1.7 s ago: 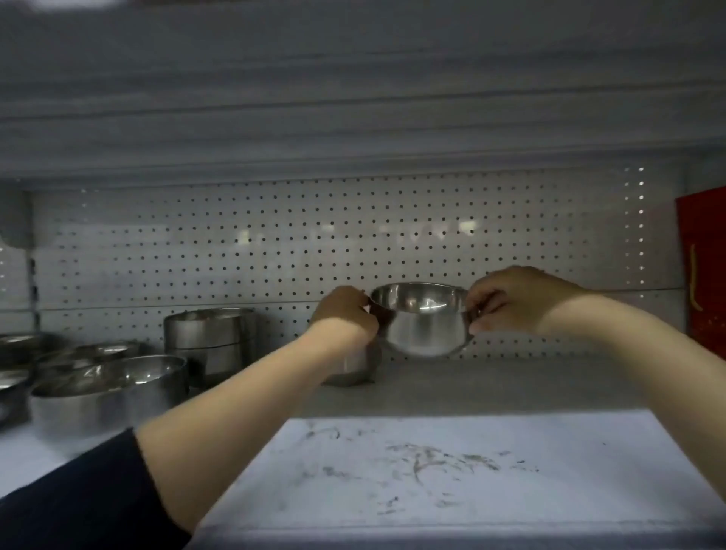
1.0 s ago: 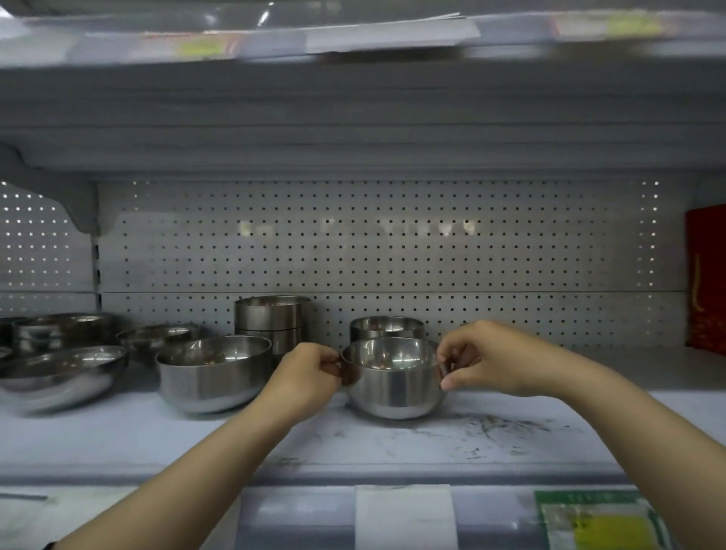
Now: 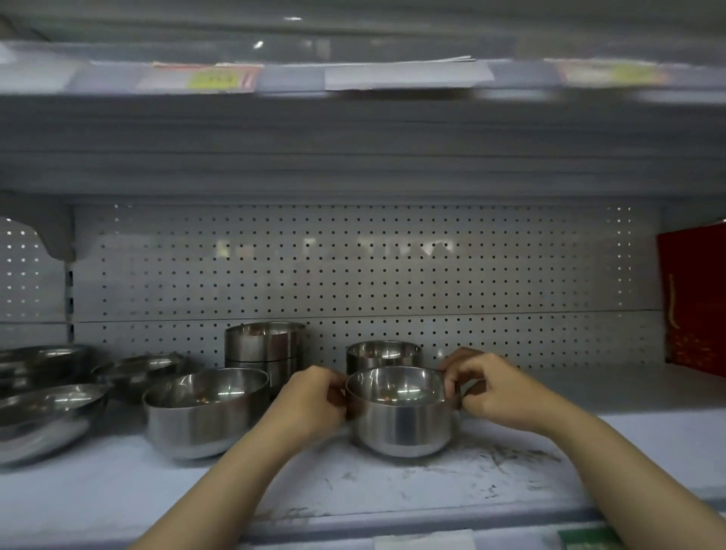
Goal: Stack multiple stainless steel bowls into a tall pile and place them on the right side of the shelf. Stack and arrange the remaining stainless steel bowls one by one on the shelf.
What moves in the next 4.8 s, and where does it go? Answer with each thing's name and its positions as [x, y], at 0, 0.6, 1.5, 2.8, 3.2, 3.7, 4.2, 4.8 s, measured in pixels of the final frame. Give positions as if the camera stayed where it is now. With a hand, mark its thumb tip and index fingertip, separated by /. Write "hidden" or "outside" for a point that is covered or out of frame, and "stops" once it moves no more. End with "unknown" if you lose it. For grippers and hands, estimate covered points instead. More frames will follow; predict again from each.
deep stainless steel bowl: [400, 411] [408, 409] [392, 328] [414, 323] [526, 304] [548, 334] stops
deep stainless steel bowl: [383, 355] [383, 355] [383, 355] [411, 357] [519, 338] [545, 367] stops
left hand: [336, 401]/[352, 410] [381, 447]/[371, 408] [377, 350]/[373, 337] [404, 362]/[389, 331] [514, 342]/[487, 308] [544, 372]/[514, 339] [540, 371]/[512, 341] [538, 368]/[512, 343]
right hand: [467, 406]/[449, 409] [443, 432]/[443, 404] [398, 328]/[407, 312] [420, 345]/[425, 307] [540, 328]/[534, 288] [556, 357]/[557, 313] stops

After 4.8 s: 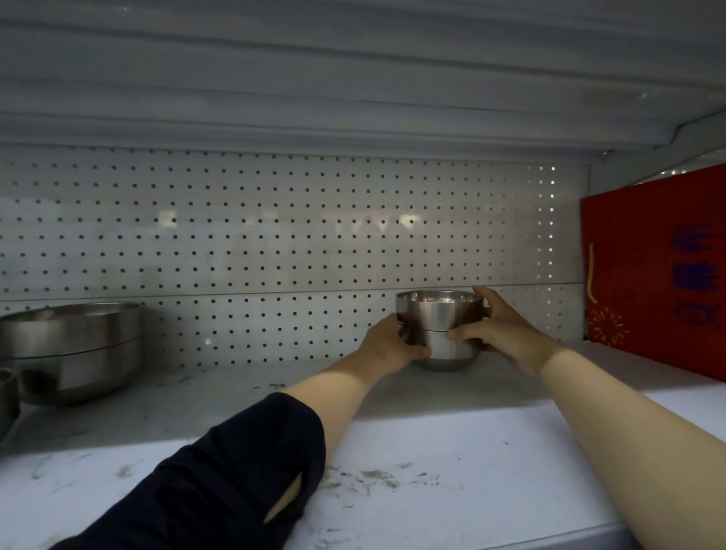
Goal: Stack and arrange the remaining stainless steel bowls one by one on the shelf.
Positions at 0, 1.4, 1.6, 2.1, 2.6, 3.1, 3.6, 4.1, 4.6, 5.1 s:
deep stainless steel bowl: [7, 403] [27, 372] [212, 296] [431, 263] [439, 283] [438, 287] [416, 284] stops
left hand: [432, 351]/[411, 322] outside [96, 321]/[118, 285] [390, 280]/[392, 263] [392, 296]/[405, 295] [395, 306]/[401, 283] [242, 324]/[266, 302] outside outside unknown
right hand: [445, 337]/[465, 287] outside [156, 322]/[194, 295] [442, 268]/[451, 239] [453, 280]/[469, 254] [449, 286]/[467, 260] [360, 277]/[370, 251] outside unknown

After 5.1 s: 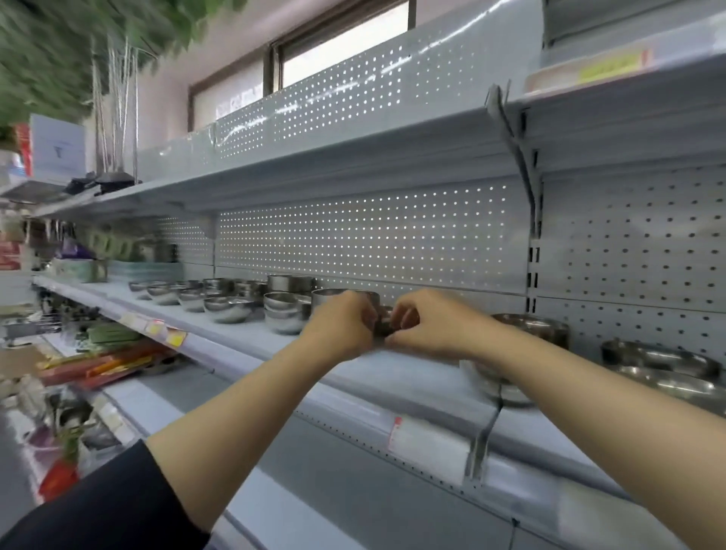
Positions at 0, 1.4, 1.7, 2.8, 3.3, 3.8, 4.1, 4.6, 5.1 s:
pair of nested deep steel bowls: [329, 298] [459, 264] [720, 277] outside outside stops
shallow stainless steel bowl: [672, 389] [672, 389] [672, 389] [672, 389] [672, 389] [672, 389] [672, 389] [668, 405] [678, 300]
left hand: [361, 329]/[377, 320] [424, 300]/[424, 277] [653, 309]/[641, 280] outside [575, 312]/[585, 297] [401, 351]/[420, 334] [513, 351]/[535, 339] [643, 424]/[628, 392] [655, 315]/[646, 301]
right hand: [385, 337]/[388, 328] [447, 280]/[486, 229] outside outside [653, 322]/[657, 296] [435, 353]/[442, 339] [597, 375]/[600, 359] [722, 436]/outside [712, 315]/outside

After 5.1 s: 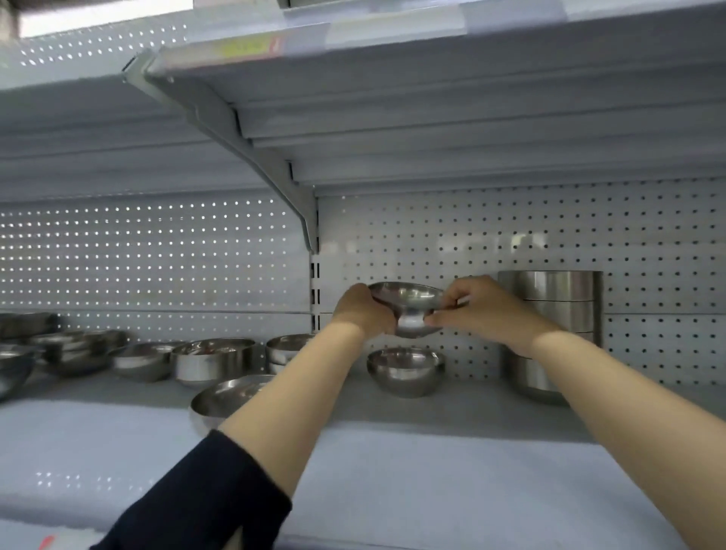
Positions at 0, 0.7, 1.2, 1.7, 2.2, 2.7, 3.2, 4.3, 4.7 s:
shallow stainless steel bowl: [407, 308] [408, 350] [407, 352] [403, 357] stops
shallow stainless steel bowl: [227, 404] [227, 404] [227, 404] [251, 414] [277, 353] [393, 326] [404, 336] [402, 339] [394, 336]
left hand: [391, 325]/[387, 312] [365, 352]/[372, 345] [364, 358]/[368, 353] [195, 374]/[217, 357] [229, 364]/[252, 359] [363, 335]/[375, 335] [356, 346]/[375, 344] [356, 349]/[378, 345] [317, 330]/[331, 321]
right hand: [422, 321]/[440, 318] [415, 356]/[430, 350] [414, 361]/[427, 352] [312, 413]/[299, 366] [302, 368]/[317, 360] [405, 333]/[415, 323] [415, 336]/[423, 331] [405, 350]/[421, 338] [384, 317]/[397, 308]

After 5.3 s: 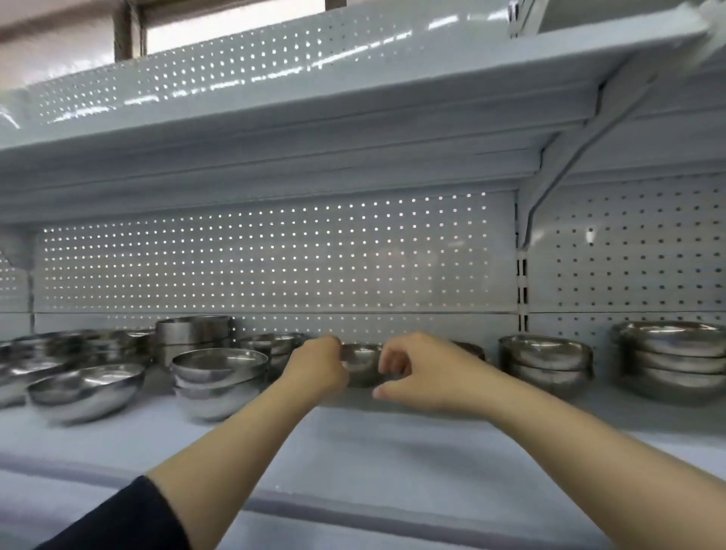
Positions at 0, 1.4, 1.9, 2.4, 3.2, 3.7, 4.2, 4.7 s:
shallow stainless steel bowl: [361, 363] [459, 272] [542, 325] [548, 338] [534, 338] stops
pair of nested shallow steel bowls: [220, 382] [220, 382] [220, 382] [220, 382] [220, 382] [219, 381] [236, 382] [273, 357]
left hand: [343, 371]/[341, 356] [456, 282]/[445, 264] [538, 338]/[521, 314] [532, 344]/[516, 333] [415, 319]/[409, 291] [200, 410]/[197, 375] [222, 414]/[218, 384] [259, 383]/[257, 358]
right hand: [372, 391]/[376, 375] [482, 280]/[482, 277] [564, 344]/[569, 341] [564, 345]/[569, 343] [519, 319]/[520, 305] [217, 382]/[217, 356] [237, 373]/[246, 370] [262, 362]/[286, 346]

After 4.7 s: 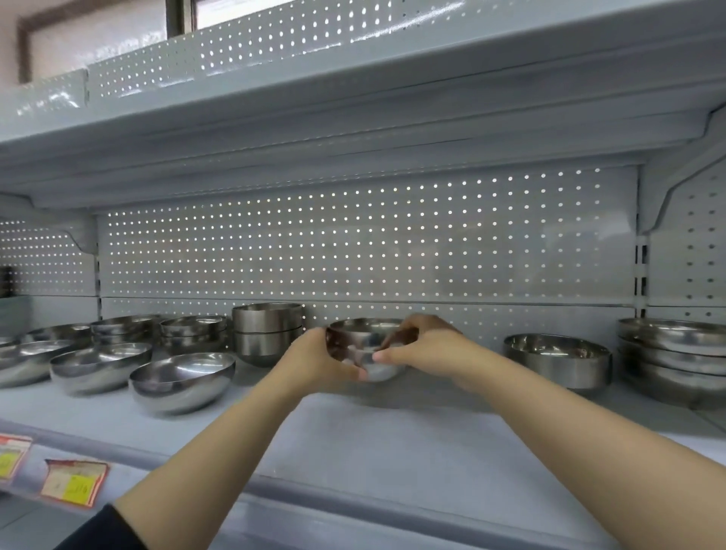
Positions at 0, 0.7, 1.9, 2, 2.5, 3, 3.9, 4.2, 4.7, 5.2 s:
pair of nested shallow steel bowls: [368, 349] [355, 308] [358, 318] stops
shallow stainless steel bowl: [181, 382] [181, 382] [181, 382] [181, 382] [183, 382] [143, 367] [65, 350] [34, 351] hidden hidden
left hand: [366, 379]/[357, 351] [336, 326]/[340, 307] [316, 320]/[319, 318] [301, 312]/[308, 296] [130, 378]/[176, 358] [132, 395]/[143, 364] [58, 370]/[75, 340] [148, 338]/[166, 306] [445, 347]/[455, 318] [520, 352]/[523, 319]
right hand: [370, 356]/[389, 339] [352, 309]/[365, 297] [345, 316]/[367, 311] [344, 311]/[366, 298] [208, 387]/[213, 355] [153, 394]/[177, 379] [94, 359]/[121, 350] [168, 344]/[185, 320] [447, 350]/[453, 327] [548, 351]/[555, 327]

